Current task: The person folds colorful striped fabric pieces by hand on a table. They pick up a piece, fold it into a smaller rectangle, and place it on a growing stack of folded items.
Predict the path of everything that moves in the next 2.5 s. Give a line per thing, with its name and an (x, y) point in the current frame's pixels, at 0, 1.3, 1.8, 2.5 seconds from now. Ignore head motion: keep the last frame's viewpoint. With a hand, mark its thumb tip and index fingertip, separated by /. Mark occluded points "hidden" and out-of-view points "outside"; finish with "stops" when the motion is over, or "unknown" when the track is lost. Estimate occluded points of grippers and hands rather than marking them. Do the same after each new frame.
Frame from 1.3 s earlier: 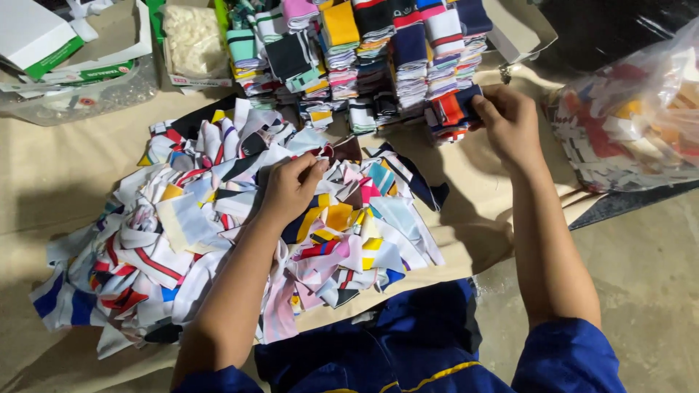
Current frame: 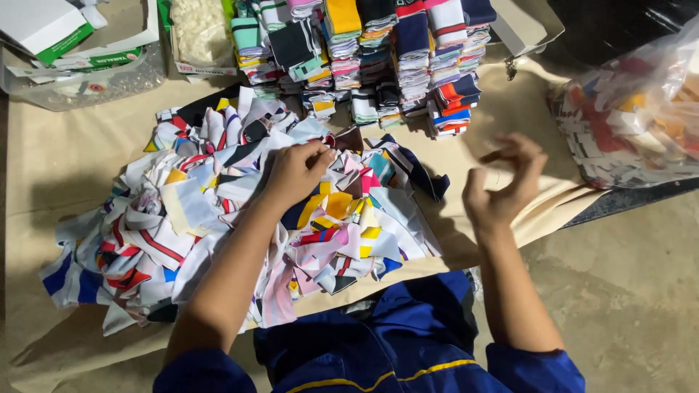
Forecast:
navy fabric piece with white stripe: (417, 169) (385, 144) (295, 156) (321, 157)
left hand: (333, 154)/(331, 165) (367, 130)/(366, 137) (306, 152)/(305, 153) (302, 168)/(294, 164)
right hand: (483, 158)/(499, 148) (440, 172)/(438, 173) (354, 173)/(355, 156) (329, 160)/(333, 151)

